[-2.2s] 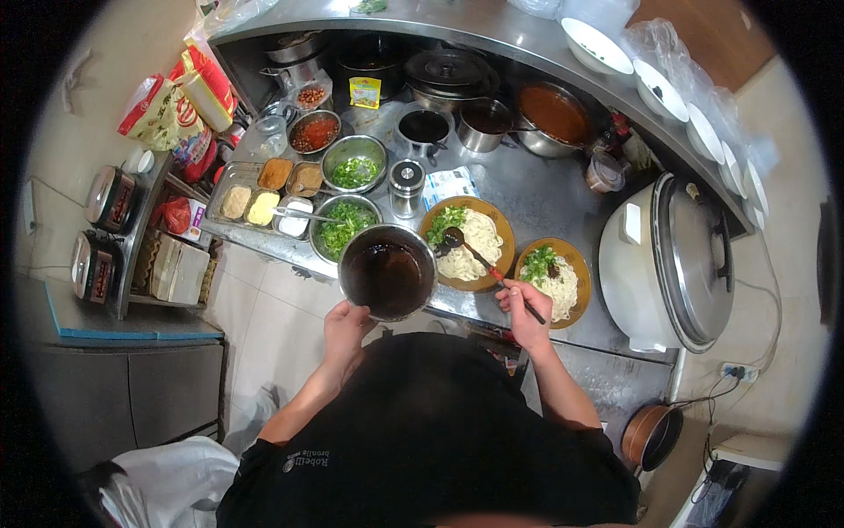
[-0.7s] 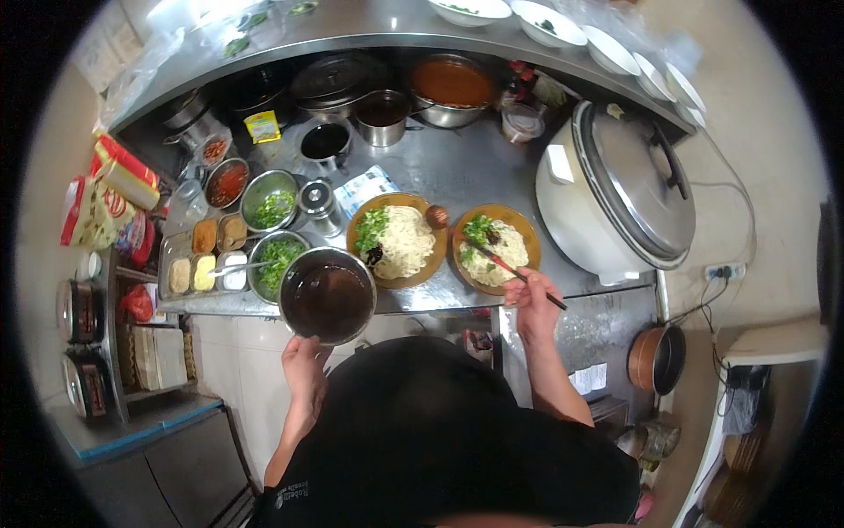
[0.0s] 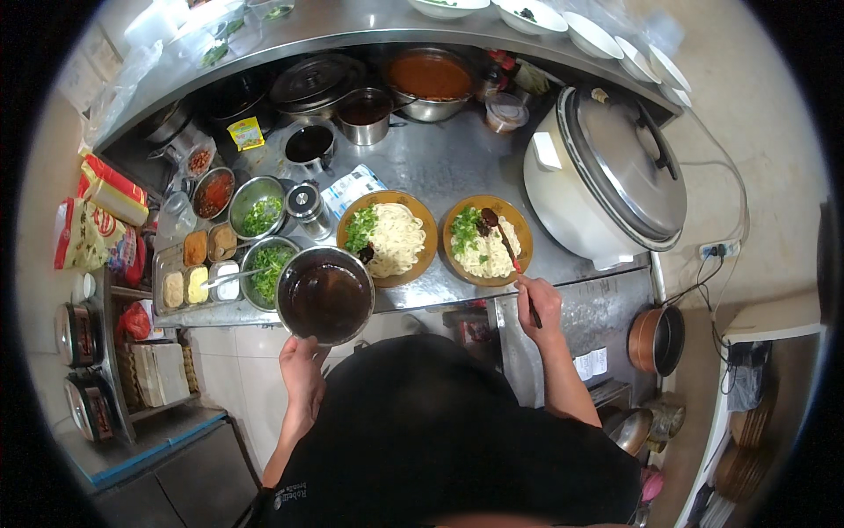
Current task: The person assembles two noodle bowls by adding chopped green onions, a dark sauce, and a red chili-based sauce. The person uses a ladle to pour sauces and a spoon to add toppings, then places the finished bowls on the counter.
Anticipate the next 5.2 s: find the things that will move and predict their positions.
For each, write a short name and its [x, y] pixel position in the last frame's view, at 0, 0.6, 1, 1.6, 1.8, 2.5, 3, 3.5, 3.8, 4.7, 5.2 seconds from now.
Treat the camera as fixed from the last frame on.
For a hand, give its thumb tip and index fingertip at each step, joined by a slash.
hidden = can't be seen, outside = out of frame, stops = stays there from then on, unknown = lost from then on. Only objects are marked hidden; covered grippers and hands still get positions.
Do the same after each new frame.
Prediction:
steel pot of dark sauce: [324, 296] [314, 302] [307, 307] [306, 309] [308, 310] [305, 312] [308, 310] [309, 306] [287, 288] [237, 134] [252, 140]
small ladle with red and black handle: [514, 261] [454, 262] [421, 278] [422, 281] [422, 280] [422, 281] [423, 275] [426, 270] [360, 286] [248, 171] hidden
left hand: [310, 339]/[313, 330] [309, 343]/[313, 336] [308, 347]/[312, 339] [309, 348]/[313, 342] [309, 349]/[314, 342] [309, 350]/[313, 343] [310, 349]/[313, 347] [311, 345]/[314, 335] [287, 334]/[288, 319] [222, 174]/[225, 173] [229, 173]/[230, 173]
right hand: [524, 287]/[521, 280] [476, 287]/[468, 279] [432, 309]/[424, 299] [435, 314]/[426, 305] [434, 315]/[426, 305] [431, 313]/[422, 305] [434, 308]/[427, 299] [441, 301]/[431, 295] [357, 315]/[345, 287] [434, 276]/[437, 261] [416, 304]/[423, 294]

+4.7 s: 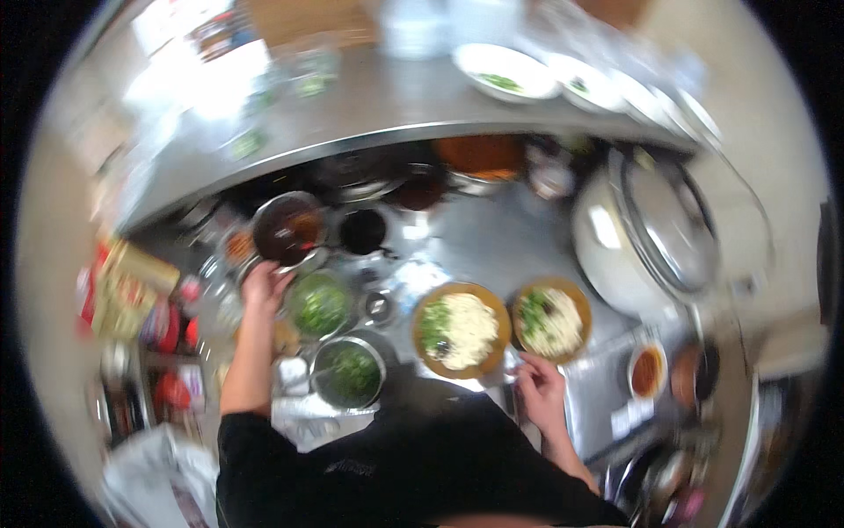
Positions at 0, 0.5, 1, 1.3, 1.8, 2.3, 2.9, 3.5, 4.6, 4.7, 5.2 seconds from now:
white bowl of red meat sauce: [646, 371] [646, 371] [646, 371] [646, 371] [646, 371] [646, 371] [645, 372] [644, 386] [492, 352] [487, 352] [503, 356]
metal serving spoon with dark handle: hidden hidden hidden [656, 509] [652, 509] [663, 504] [685, 500] [699, 427] [514, 389] [508, 387] [558, 402]
left hand: [270, 264]/[272, 263] [273, 257]/[275, 257] [278, 256]/[276, 252] [264, 240]/[264, 245] [302, 205]/[315, 201] [587, 356]/[571, 372] [625, 370]/[621, 369] [615, 388]/[617, 383] [463, 360]/[457, 336] [457, 360]/[452, 336] [459, 353]/[461, 336]
right hand: [519, 373]/[518, 358] [503, 400]/[507, 389] [502, 407]/[505, 398] [520, 419]/[526, 411] [639, 527]/outside [659, 523]/[658, 520] [676, 525]/[669, 517] [658, 457]/[666, 443] [559, 397]/[545, 385] [558, 392]/[542, 381] [559, 411]/[554, 393]

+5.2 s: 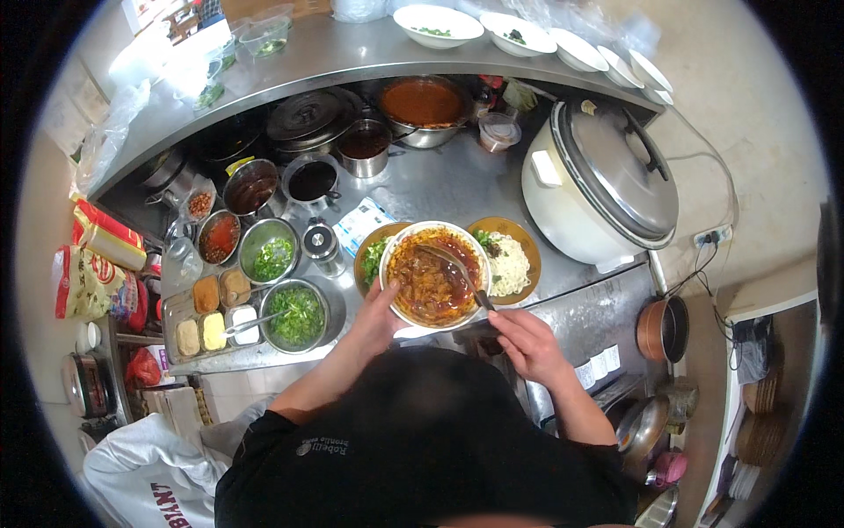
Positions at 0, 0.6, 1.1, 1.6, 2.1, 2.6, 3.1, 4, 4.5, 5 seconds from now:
white bowl of red meat sauce: [435, 276] [433, 277] [439, 277] [436, 277] [435, 277] [444, 276] [440, 274] [430, 279] [423, 278] [408, 280]
metal serving spoon with dark handle: [472, 286] [485, 285] [472, 294] [480, 292] [480, 293] [530, 274] [549, 253] [557, 251] [473, 266] [439, 301]
left hand: [395, 281]/[399, 269] [391, 281]/[396, 268] [399, 283]/[400, 272] [391, 282]/[399, 275] [386, 281]/[401, 274] [398, 282]/[410, 277] [391, 287]/[404, 278] [379, 293]/[394, 281] [379, 289]/[388, 280] [375, 292]/[379, 283]
right hand: [500, 336]/[491, 313] [512, 317]/[505, 296] [519, 296]/[499, 290] [529, 300]/[511, 292] [530, 302]/[510, 294] [565, 290]/[545, 281] [565, 268]/[555, 260] [551, 290]/[550, 274] [497, 300]/[486, 283] [489, 298]/[471, 294]

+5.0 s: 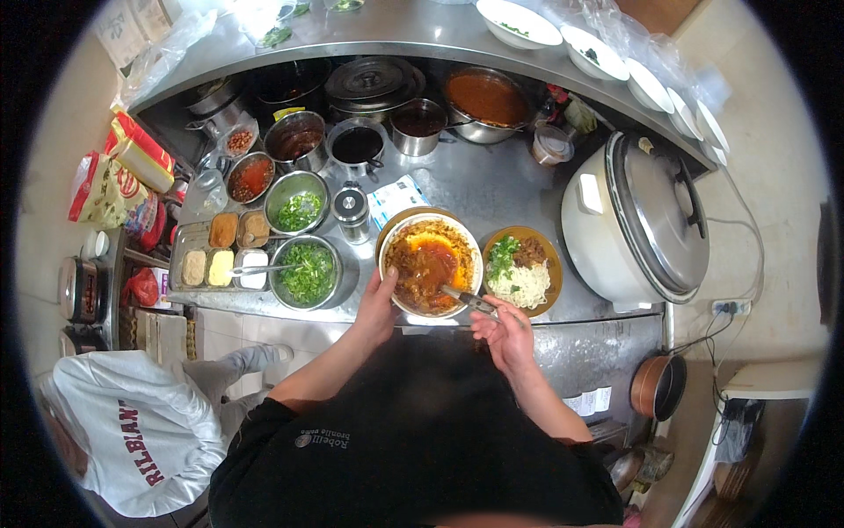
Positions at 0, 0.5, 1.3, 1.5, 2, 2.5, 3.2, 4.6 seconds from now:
white bowl of red meat sauce: [430, 265] [429, 263] [416, 266] [414, 267] [393, 271] [358, 285] [352, 282] [559, 334]
metal serving spoon with dark handle: [456, 294] [453, 289] [446, 289] [443, 288] [446, 281] [477, 247] [471, 240] [569, 385]
left hand: [393, 269]/[399, 261] [391, 270]/[396, 259] [370, 272]/[380, 261] [365, 273]/[380, 263] [350, 280]/[365, 268] [316, 302]/[335, 287] [311, 304]/[330, 288] [533, 302]/[548, 312]
right hand: [503, 305]/[487, 296] [495, 306]/[480, 294] [496, 304]/[477, 293] [494, 302]/[475, 292] [499, 295]/[479, 285] [509, 256]/[497, 247] [488, 269]/[484, 253] [529, 422]/[551, 409]

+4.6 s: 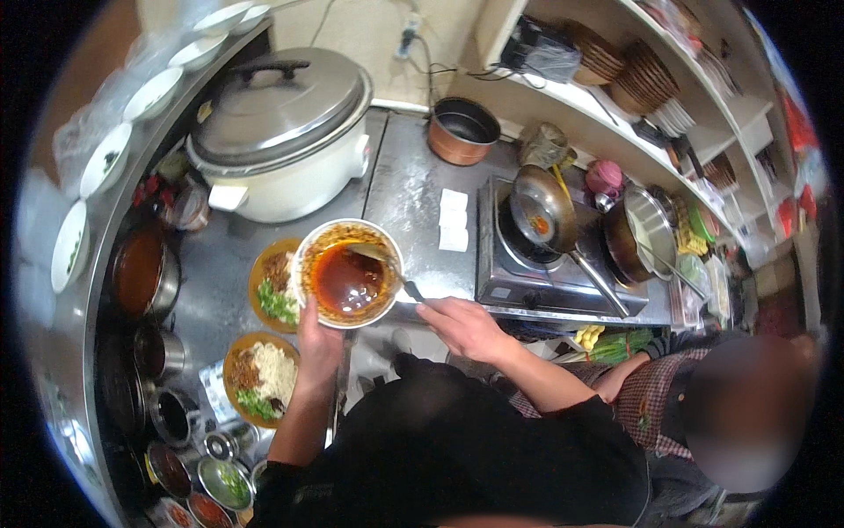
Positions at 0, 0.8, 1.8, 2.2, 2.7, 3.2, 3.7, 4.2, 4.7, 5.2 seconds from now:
white bowl of red meat sauce: [348, 273] [421, 185] [417, 167] stops
metal serving spoon with dark handle: [400, 279] [555, 226] [543, 224] hidden hidden hidden hidden hidden hidden hidden
larger brown bowl of noodles: [261, 379] [261, 379] [261, 379] [261, 379] [263, 379] [235, 351] [228, 342] stops
long metal chili ladle: hidden hidden hidden hidden hidden hidden [167, 268] [153, 276] [156, 270] [148, 274]
left hand: [310, 298]/[326, 278] [391, 189]/[402, 191] [400, 234]/[403, 238] [315, 382]/[324, 377] [307, 394]/[302, 381] [283, 363]/[276, 352] [278, 358]/[273, 350] [274, 356]/[270, 345] stops
right hand: [434, 326]/[420, 306] [578, 251]/[568, 242] [545, 240]/[545, 225] [430, 255]/[433, 267] [347, 289]/[345, 301] [340, 288]/[344, 293] [167, 266]/[172, 257] [155, 266]/[158, 262] [159, 250]/[162, 255] [161, 262]/[155, 262]

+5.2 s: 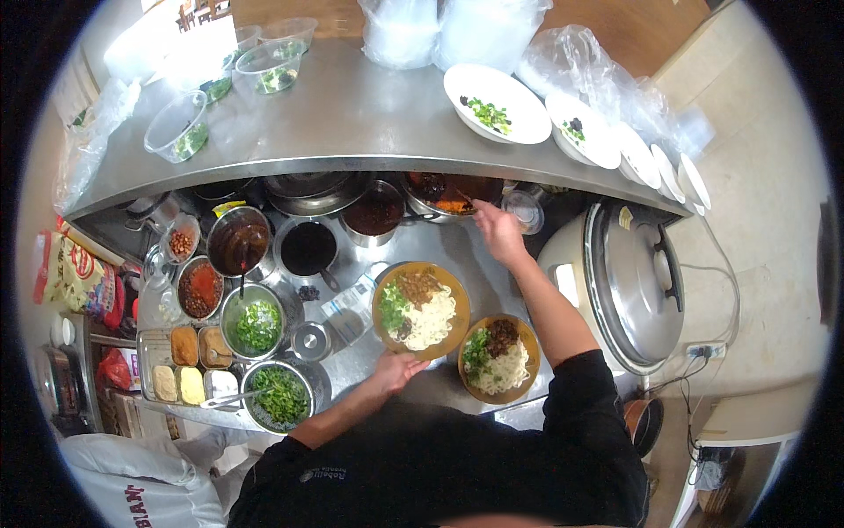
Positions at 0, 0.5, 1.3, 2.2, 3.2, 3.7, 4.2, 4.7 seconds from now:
long metal chili ladle: [462, 195] [453, 210] [475, 208] [486, 204] [470, 298] [476, 304] stops
left hand: [416, 354]/[417, 339] [415, 354]/[418, 340] [415, 354]/[416, 339] [422, 350]/[425, 336] [424, 344]/[430, 332] [425, 343]/[431, 332] [430, 350]/[432, 344] [449, 373]/[447, 367]
right hand: [481, 214]/[477, 202] [471, 220]/[466, 210] [509, 219]/[498, 215] [523, 222]/[512, 216] [499, 337]/[495, 324] [512, 334]/[503, 325] [497, 343]/[491, 330] [514, 340]/[503, 330]

